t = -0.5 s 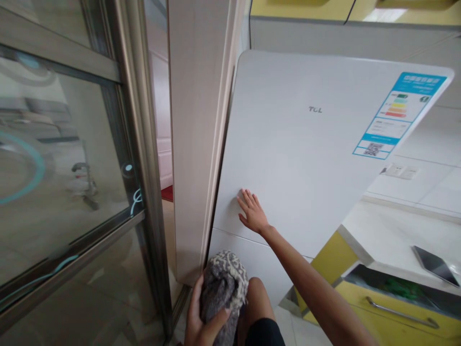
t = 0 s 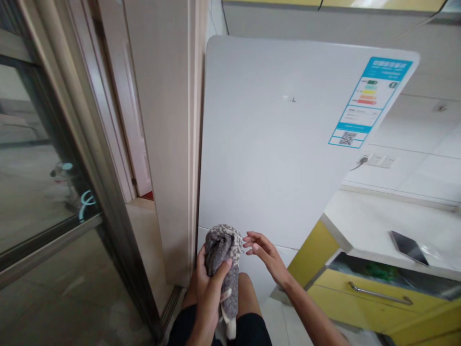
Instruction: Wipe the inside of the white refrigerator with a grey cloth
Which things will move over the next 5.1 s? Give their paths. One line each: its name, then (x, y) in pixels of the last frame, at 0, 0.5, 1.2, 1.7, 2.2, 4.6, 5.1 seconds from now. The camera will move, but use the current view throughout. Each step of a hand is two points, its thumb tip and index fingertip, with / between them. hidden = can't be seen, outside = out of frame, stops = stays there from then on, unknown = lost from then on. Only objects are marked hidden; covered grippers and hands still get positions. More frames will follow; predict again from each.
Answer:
grey patterned cloth: (224, 261) (286, 243) (363, 217) (349, 222) (357, 229) stops
left hand: (225, 256)/(208, 245) (290, 274)/(271, 228) (239, 290)/(236, 267) unknown
right hand: (253, 244)/(246, 234) (285, 246)/(280, 239) (360, 211)/(379, 205) (348, 220)/(352, 211) (303, 254)/(303, 242) unknown

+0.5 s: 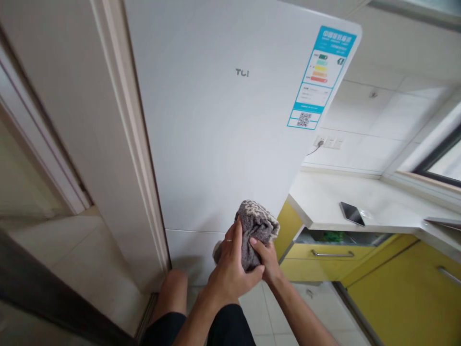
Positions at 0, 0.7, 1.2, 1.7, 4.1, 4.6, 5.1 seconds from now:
grey patterned cloth: (254, 234) (320, 195) (310, 201) (316, 206) stops
left hand: (257, 265)/(238, 221) (213, 288)/(210, 264) unknown
right hand: (250, 238)/(247, 230) (317, 190)/(331, 182) (309, 199)/(312, 190) (272, 237)/(273, 226) unknown

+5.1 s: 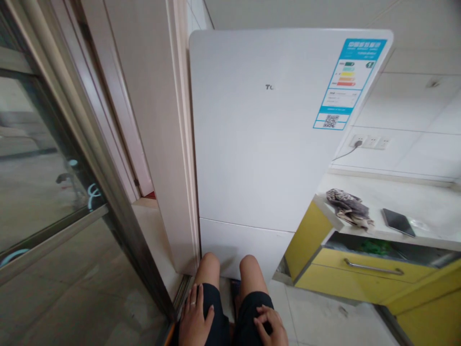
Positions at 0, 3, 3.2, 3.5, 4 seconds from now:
grey patterned cloth: (349, 209) (337, 207) (337, 219) (330, 224) (256, 245)
right hand: (258, 318)/(257, 322) (341, 207)/(345, 196) (341, 215)/(344, 208) (339, 225)/(335, 221) (267, 231)/(261, 219)

